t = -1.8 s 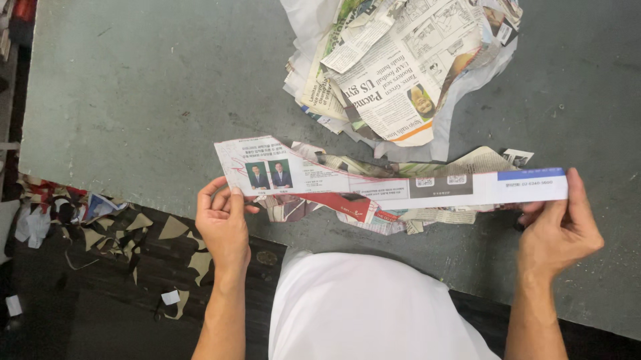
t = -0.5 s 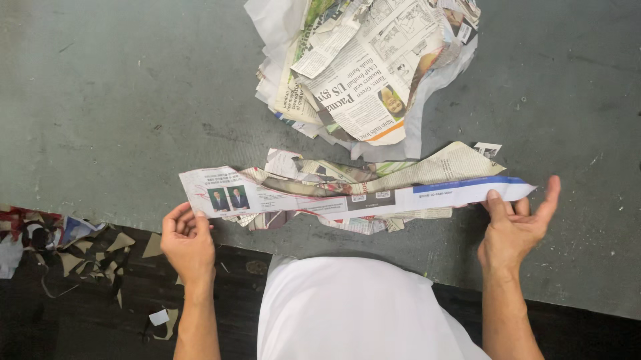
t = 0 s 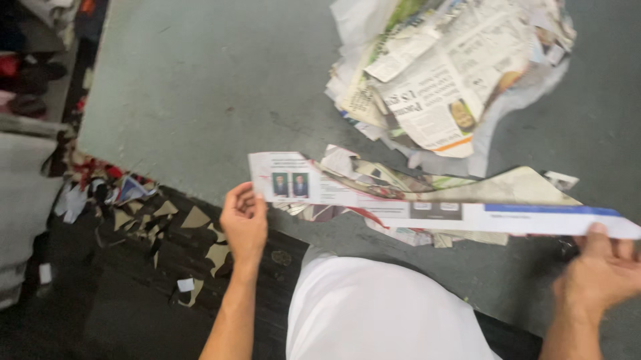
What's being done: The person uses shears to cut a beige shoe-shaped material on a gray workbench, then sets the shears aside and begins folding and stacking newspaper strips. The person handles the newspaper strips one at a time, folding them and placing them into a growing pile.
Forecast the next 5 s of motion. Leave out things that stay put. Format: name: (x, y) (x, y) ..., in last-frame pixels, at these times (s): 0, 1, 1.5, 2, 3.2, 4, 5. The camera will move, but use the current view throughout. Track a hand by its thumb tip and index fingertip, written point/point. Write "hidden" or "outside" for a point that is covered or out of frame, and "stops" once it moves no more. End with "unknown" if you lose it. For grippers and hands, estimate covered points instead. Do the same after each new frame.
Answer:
long white paper strip with two portraits and a blue band: (426, 212) (434, 200) (566, 216) stops
large newspaper cutout with colorful socks ad: (446, 85) (446, 85) (446, 85) (420, 136) (428, 179) (409, 171) (406, 170)
left hand: (260, 195)/(252, 185) (356, 210)/(358, 183) (361, 196)/(361, 173) (395, 179)/(393, 157) (301, 133)/(306, 126) (295, 139)/(291, 129) (296, 165)/(281, 146)
right hand: (592, 229)/(627, 220) (471, 219)/(493, 188) (472, 193)/(495, 163) (459, 192)/(457, 176) (594, 163)/(609, 152) (422, 234)/(430, 183) (421, 251)/(431, 183)

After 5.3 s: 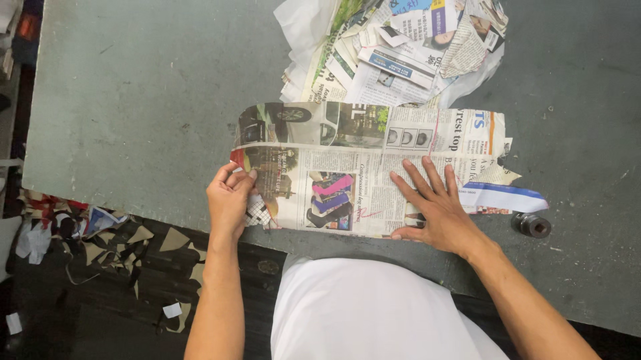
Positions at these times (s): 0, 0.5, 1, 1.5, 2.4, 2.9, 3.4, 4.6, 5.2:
large newspaper cutout with colorful socks ad: (369, 167) (367, 166) (363, 169) (431, 108) (624, 35) stops
newspaper strip with a woman's portrait and blue boxes: (393, 76) (393, 76) (393, 76) (399, 70) (412, 60) (482, 103) (415, 171) (361, 179) (364, 177)
left hand: (255, 171)/(245, 160) (241, 159)/(245, 156) (238, 152)/(241, 148) (264, 155)/(258, 143) (392, 57)/(398, 41) (437, 181)/(439, 160) (340, 120)/(350, 86) (295, 193)/(277, 163) (295, 185)/(276, 157)
right hand: (394, 245)/(391, 175) (403, 202)/(403, 167) (387, 121)/(390, 98) (515, 38)/(510, 32) (601, 63)/(605, 53) (480, 133)/(464, 121) (485, 246)/(465, 231) (424, 197)/(438, 163) (440, 72)/(445, 54)

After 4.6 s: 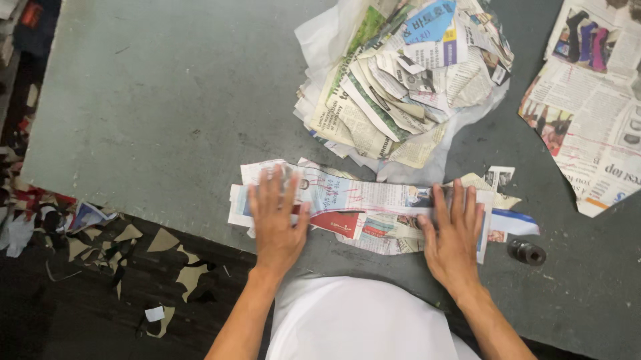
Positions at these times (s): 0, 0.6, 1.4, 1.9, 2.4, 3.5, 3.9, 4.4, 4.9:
curved white text cutout with purple, yellow and blue patches: (433, 38) (433, 38) (484, 51) (490, 108) (528, 115) (481, 192) (402, 220) (388, 223) (379, 225)
left hand: (301, 208)/(287, 177) (302, 199)/(286, 171) (349, 176)/(339, 146) (449, 136)/(413, 76) (449, 140)/(432, 130) (390, 207)/(401, 174) (306, 203)/(308, 189) (307, 203)/(306, 186) (304, 216)/(303, 192)
right hand: (426, 220)/(441, 188) (450, 105)/(456, 88) (525, 28)/(518, 23) (512, 105)/(530, 90) (574, 88)/(592, 67) (584, 189)/(609, 163) (477, 240)/(488, 215) (415, 231)/(421, 206) (417, 230)/(440, 196)

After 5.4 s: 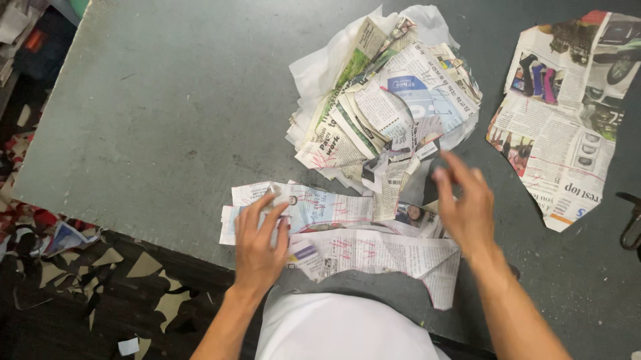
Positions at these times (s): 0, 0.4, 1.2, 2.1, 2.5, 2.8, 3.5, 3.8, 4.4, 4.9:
narrow newspaper strip with tan, black and blue picture: (413, 158) (418, 146) (413, 231) (357, 255) (366, 262) (365, 259) (367, 254) stops
narrow curved newsprint text strip: (388, 185) (388, 185) (388, 185) (388, 185) (388, 185) (388, 185) (386, 172) (406, 210) (375, 240) (372, 266)
left hand: (288, 225)/(287, 204) (360, 186)/(360, 166) (371, 268)/(368, 259) (261, 246)/(263, 221) (311, 259)/(303, 222) (307, 252)/(296, 217) (348, 163)/(356, 147) (340, 192)/(342, 170) (288, 238)/(282, 228) (273, 257)/(285, 239)
right hand: (438, 178)/(443, 156) (449, 125)/(442, 122) (458, 207)/(472, 178) (415, 270)/(414, 256) (418, 269)/(428, 264) (431, 261)/(433, 264) (426, 171)/(431, 162) (498, 229)/(497, 217) (471, 270)/(467, 257) (455, 268)/(447, 280)

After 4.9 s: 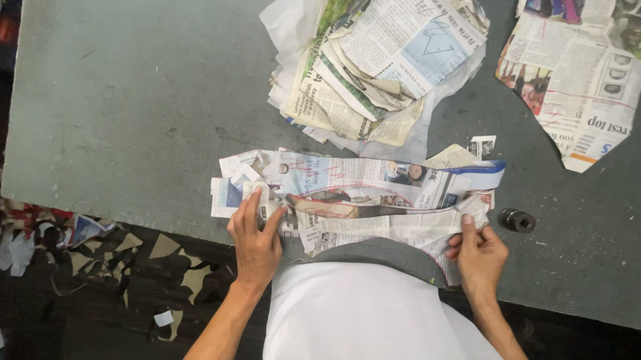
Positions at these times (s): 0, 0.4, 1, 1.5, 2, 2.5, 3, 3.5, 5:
broad newspaper piece with pale blue diagram: (411, 38) (411, 38) (411, 38) (411, 38) (411, 38) (411, 38) (415, 87) (333, 173) (294, 93)
left hand: (272, 227)/(282, 208) (278, 228)/(276, 208) (288, 224)/(268, 204) (287, 225)/(267, 203) (294, 226)/(269, 200) (306, 201)/(286, 177) (346, 159)/(343, 125) (295, 176)/(298, 161) (259, 103)/(257, 98)
right hand: (466, 220)/(457, 233) (460, 224)/(471, 220) (484, 209)/(485, 206) (483, 211)/(511, 200) (436, 209)/(445, 189) (439, 143)/(445, 123) (395, 148)/(391, 139) (367, 178)/(366, 145) outside

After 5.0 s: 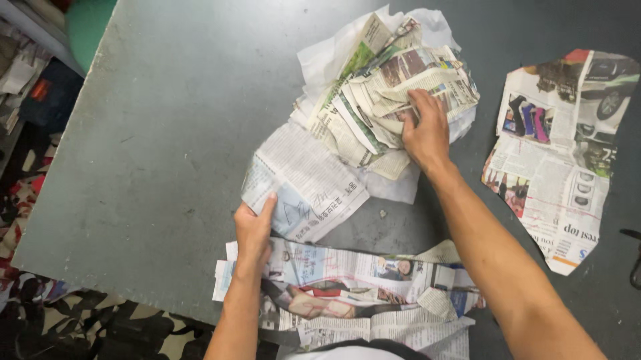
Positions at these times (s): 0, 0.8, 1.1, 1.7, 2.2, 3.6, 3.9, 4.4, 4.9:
broad newspaper piece with pale blue diagram: (303, 183) (308, 188) (312, 187) (313, 187) (311, 187) (286, 167) (288, 165) (285, 161) (259, 184)
short yellowed newspaper strip: (413, 88) (293, 188) (293, 190) (294, 194) (294, 199) (275, 181) (274, 182) (270, 182) hidden
folded yellowed newspaper piece with brown building photo: (421, 80) (421, 80) (421, 80) (406, 94) (426, 87) (317, 207) (309, 203) (309, 200) (303, 191)
left hand: (273, 197)/(271, 189) (267, 192)/(280, 203) (288, 197)/(279, 192) (297, 199)/(276, 191) (295, 201)/(277, 191) (258, 195)/(273, 183) (271, 203)/(271, 183) (297, 214)/(262, 179) (267, 196)/(265, 186)
right hand: (402, 112)/(407, 86) (328, 203)/(301, 199) (377, 136)/(374, 110) (389, 145)/(401, 137) (467, 101)/(464, 90) (363, 215)/(345, 211) (340, 216)/(326, 196) (332, 225)/(317, 207) (388, 157)/(394, 127)

